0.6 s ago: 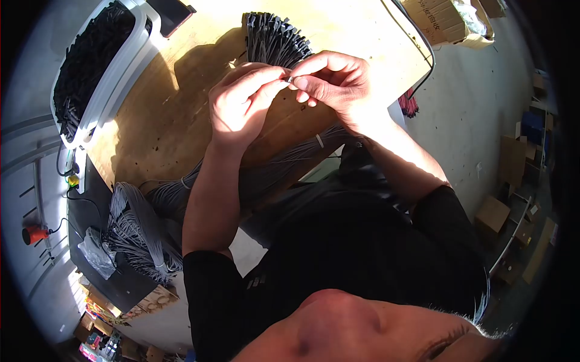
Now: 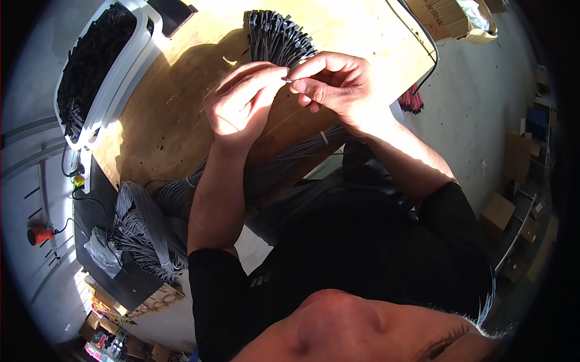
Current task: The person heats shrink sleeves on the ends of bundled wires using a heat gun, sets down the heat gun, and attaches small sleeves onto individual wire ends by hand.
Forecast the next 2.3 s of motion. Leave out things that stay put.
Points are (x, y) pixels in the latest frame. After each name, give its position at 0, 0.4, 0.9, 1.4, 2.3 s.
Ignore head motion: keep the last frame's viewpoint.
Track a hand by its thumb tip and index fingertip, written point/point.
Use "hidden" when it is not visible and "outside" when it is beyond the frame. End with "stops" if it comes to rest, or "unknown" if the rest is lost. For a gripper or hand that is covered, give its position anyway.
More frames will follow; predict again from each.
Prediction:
left hand: (275, 78)/(281, 69) (273, 80)/(283, 71) (272, 84)/(289, 76) (271, 88)/(289, 79) (274, 84)/(287, 74)
right hand: (298, 83)/(293, 80) (301, 88)/(295, 84) (305, 91)/(299, 87) (306, 95)/(305, 93) (304, 91)/(297, 87)

